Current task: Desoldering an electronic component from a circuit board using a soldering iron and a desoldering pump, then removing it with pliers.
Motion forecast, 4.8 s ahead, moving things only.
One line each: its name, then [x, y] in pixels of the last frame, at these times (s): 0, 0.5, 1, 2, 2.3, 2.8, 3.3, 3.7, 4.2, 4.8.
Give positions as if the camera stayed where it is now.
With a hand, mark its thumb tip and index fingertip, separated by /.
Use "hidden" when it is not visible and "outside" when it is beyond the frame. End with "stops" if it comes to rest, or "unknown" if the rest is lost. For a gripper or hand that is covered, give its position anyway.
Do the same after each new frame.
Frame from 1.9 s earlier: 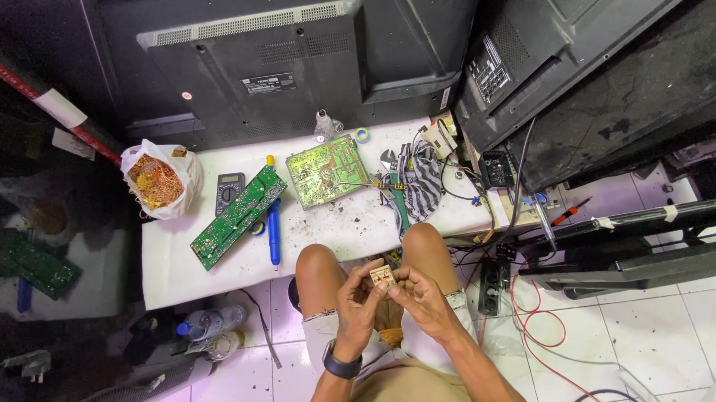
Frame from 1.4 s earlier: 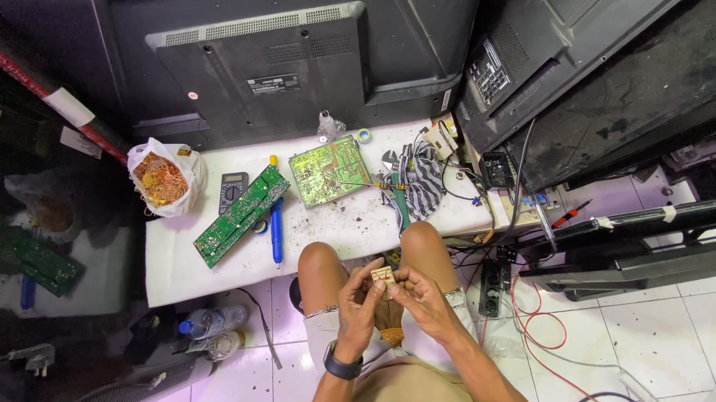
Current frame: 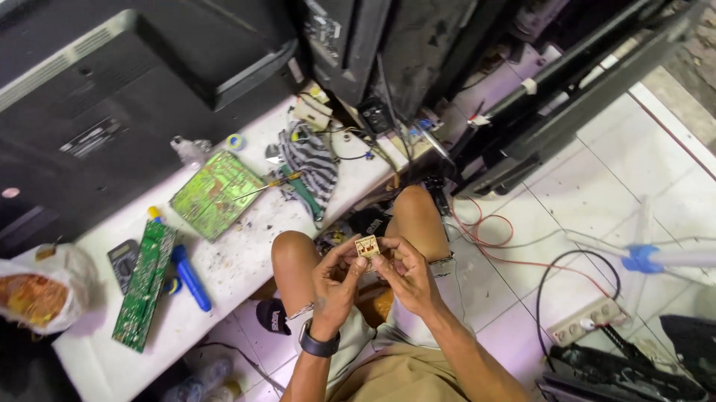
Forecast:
small beige transformer component: [367, 248] [421, 209] [427, 173] [448, 159] [462, 156] [456, 163] [396, 195] [298, 244] [247, 244] [206, 244]
red and black cutting pliers: hidden hidden hidden [197, 260] [197, 260] [197, 260] [197, 260] [197, 260] [197, 260] [214, 263]
left hand: [364, 259]/[360, 237] [415, 214]/[416, 193] [426, 187]/[419, 162] [450, 165]/[447, 144] [467, 159]/[465, 141] [458, 158]/[464, 144] [396, 204]/[386, 184] [298, 247]/[295, 233] [223, 236]/[212, 241] [220, 252]/[200, 242]
right hand: [375, 261]/[374, 247] [430, 220]/[423, 207] [439, 175]/[430, 168] [456, 161]/[444, 156] [473, 153]/[458, 152] [464, 166]/[453, 160] [399, 201]/[390, 190] [313, 247]/[304, 226] [283, 255]/[282, 237] [303, 268]/[298, 248]

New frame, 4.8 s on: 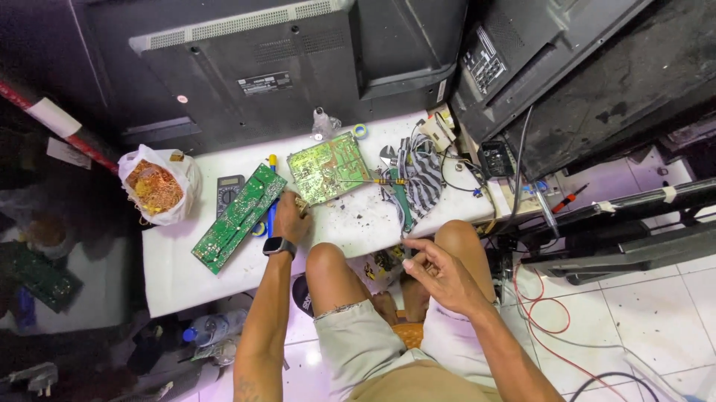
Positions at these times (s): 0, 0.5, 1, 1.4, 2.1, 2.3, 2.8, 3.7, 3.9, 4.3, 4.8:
small beige transformer component: [301, 204] [292, 211] [368, 227] [367, 227] [370, 234] [363, 232] [358, 228] stops
red and black cutting pliers: [301, 223] [328, 234] [403, 249] [399, 247] [404, 255] [401, 252] [401, 252] [406, 251] [408, 249] [400, 259] [402, 253]
left hand: [308, 216]/[298, 200] [329, 209]/[299, 199] [359, 228]/[363, 196] [355, 227]/[368, 204] [352, 229]/[375, 222] [332, 224]/[368, 215] [333, 225]/[361, 208] [335, 221]/[353, 208] [349, 232]/[351, 214] [359, 238]/[335, 206] [360, 239]/[334, 215]
right hand: [408, 265]/[405, 245] [375, 271]/[382, 232] [410, 278]/[404, 263] [414, 271]/[404, 249] [420, 275]/[414, 272] [416, 280]/[408, 274] [418, 278]/[405, 254] [419, 277]/[409, 263] [422, 273]/[408, 255] [409, 289]/[396, 269] [408, 284]/[397, 265]

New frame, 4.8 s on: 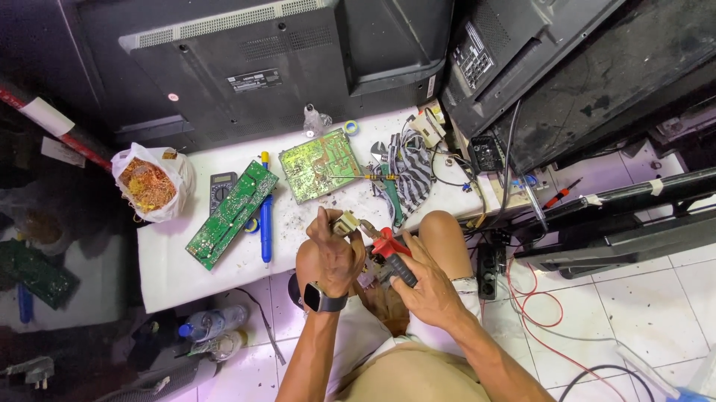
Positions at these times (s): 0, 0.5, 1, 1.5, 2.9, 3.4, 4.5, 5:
small beige transformer component: [346, 223] [351, 224] [350, 229] [344, 232] [346, 230] [341, 237] [347, 231] [358, 237]
left hand: [348, 234]/[321, 211] [356, 232]/[328, 209] [341, 222]/[308, 197] [308, 211]/[336, 223] [327, 200]/[342, 219] [310, 213]/[338, 227] [320, 208]/[348, 221] [344, 207]/[359, 230]
right hand: [393, 278]/[382, 259] [392, 278]/[382, 256] [399, 279]/[389, 261] [399, 276]/[384, 254] [392, 284]/[378, 260] [393, 282]/[379, 257] [397, 277]/[385, 253] [405, 286]/[401, 282]

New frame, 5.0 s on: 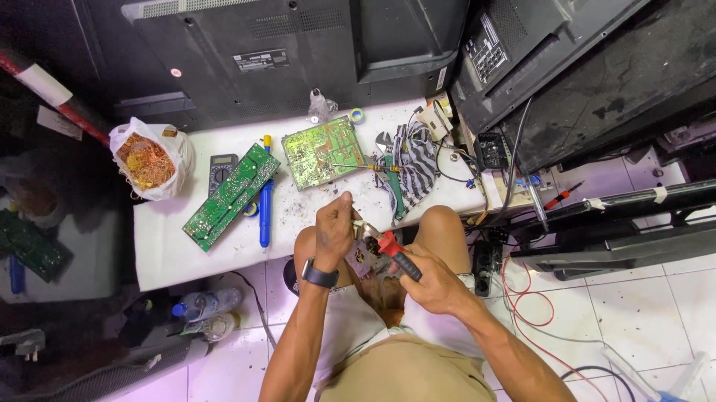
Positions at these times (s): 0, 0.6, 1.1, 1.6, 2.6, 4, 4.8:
small beige transformer component: [358, 227] [356, 228] [333, 235] [352, 236] [361, 238] [356, 237] [354, 231]
red and black cutting pliers: [393, 248] [388, 258] [414, 241] [389, 218] [391, 215] [397, 225] [393, 234]
left hand: [346, 195]/[359, 220] [338, 192]/[355, 220] [314, 196]/[331, 224] [320, 199]/[351, 224] [330, 195]/[365, 227] [351, 210]/[360, 202] [350, 224]/[333, 180]
right hand: [402, 278]/[399, 275] [397, 296]/[379, 282] [422, 283]/[403, 265] [369, 238]/[373, 211] [380, 241]/[377, 240] [397, 245]/[394, 237] [385, 255]/[379, 243]

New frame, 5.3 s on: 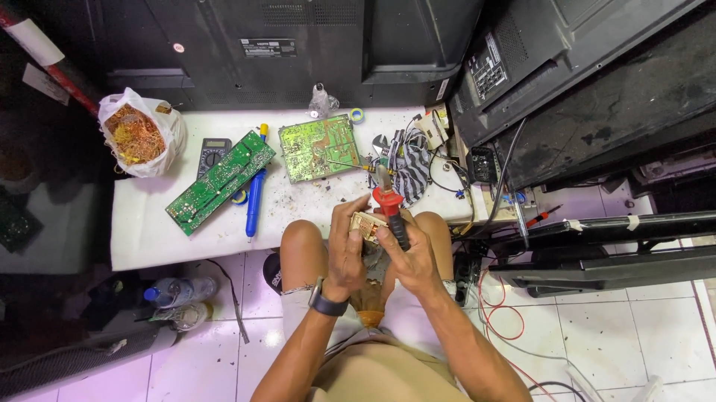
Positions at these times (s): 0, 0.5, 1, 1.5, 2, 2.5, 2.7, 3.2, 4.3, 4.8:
small beige transformer component: [367, 227] [344, 214] [344, 212] [342, 220] [337, 218] [342, 220] [343, 221] [338, 221] [346, 226] [337, 227]
red and black cutting pliers: [390, 208] [393, 222] [378, 238] [383, 240] [382, 237] [384, 244] [386, 247] [380, 250] [386, 249] [388, 242]
left hand: [352, 230]/[365, 194] [335, 210]/[340, 200] [336, 210]/[338, 200] [332, 204]/[340, 188] [336, 199]/[346, 188] [324, 202]/[350, 208] [323, 209]/[347, 216] [313, 202]/[349, 209] [325, 205]/[357, 206] [302, 213]/[349, 211]
right hand: [375, 226]/[369, 221] [382, 248]/[379, 237] [377, 273]/[369, 246] [385, 270]/[378, 249] [390, 265]/[379, 239] [392, 272]/[383, 249] [395, 276]/[392, 255] [389, 278]/[378, 270] [396, 279]/[386, 274] [400, 274]/[383, 245]

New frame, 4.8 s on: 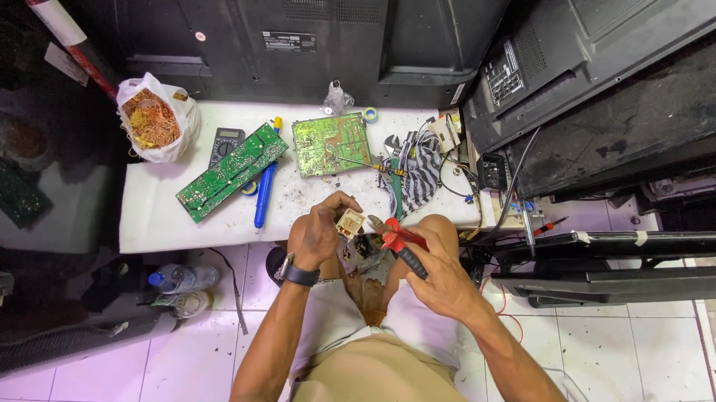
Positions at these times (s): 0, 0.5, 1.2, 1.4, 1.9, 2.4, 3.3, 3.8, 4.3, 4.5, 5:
red and black cutting pliers: [398, 241] [400, 239] [392, 244] [396, 244] [391, 243] [392, 245] [390, 248] [389, 255] [383, 255] [385, 252] [387, 250]
left hand: [316, 207]/[360, 209] [353, 241]/[359, 215] [351, 216]/[364, 207] [339, 213]/[356, 203] [343, 217]/[350, 198] [355, 226]/[351, 209] [352, 223]/[356, 205] [348, 223]/[359, 212] [341, 227]/[354, 211] [348, 227]/[353, 209] [354, 236]/[352, 218]
right hand: [409, 274]/[393, 244] [412, 271]/[403, 245] [405, 273]/[394, 270] [402, 283]/[400, 273] [405, 272]/[381, 238] [395, 280]/[378, 250] [398, 277]/[384, 273] [392, 296]/[394, 290] [389, 294]/[365, 264] [386, 286]/[369, 254] [391, 285]/[375, 252]

